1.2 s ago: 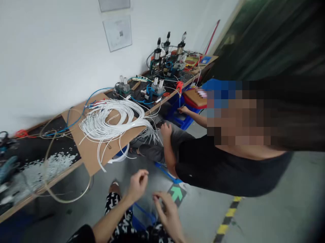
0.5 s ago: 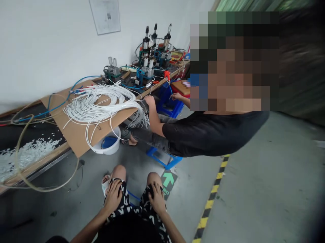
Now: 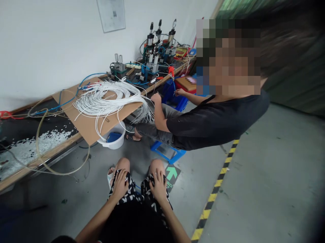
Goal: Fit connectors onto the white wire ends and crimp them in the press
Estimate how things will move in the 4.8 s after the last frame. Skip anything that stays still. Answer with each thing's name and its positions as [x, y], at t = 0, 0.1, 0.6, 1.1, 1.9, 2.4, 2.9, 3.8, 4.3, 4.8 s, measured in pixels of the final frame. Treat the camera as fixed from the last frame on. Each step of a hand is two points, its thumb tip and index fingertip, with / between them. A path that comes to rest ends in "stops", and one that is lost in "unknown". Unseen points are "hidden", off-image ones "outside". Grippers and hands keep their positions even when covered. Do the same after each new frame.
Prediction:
left hand: [126, 180]/[128, 172] [122, 180]/[122, 171] [101, 186]/[103, 179] [101, 180]/[105, 175] [101, 180]/[104, 176] [101, 180]/[104, 176] [102, 181]/[104, 176] [95, 188]/[98, 184] stops
right hand: [152, 180]/[152, 171] [157, 176]/[159, 168] [170, 165]/[176, 163] [173, 165]/[176, 165] unknown

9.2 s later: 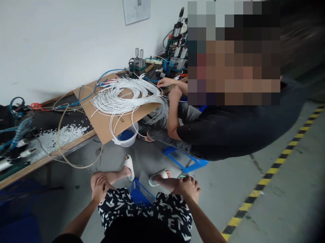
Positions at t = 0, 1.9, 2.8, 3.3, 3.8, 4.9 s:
left hand: [106, 185]/[108, 182] [103, 184]/[106, 181] [103, 184]/[106, 180] [103, 183]/[106, 180] [103, 183]/[106, 180] [108, 178]/[111, 175]
right hand: [184, 178]/[185, 176] [179, 178]/[181, 177] [179, 177]/[181, 176] [179, 178]/[181, 176] [180, 178]/[182, 176] [170, 172]/[171, 170]

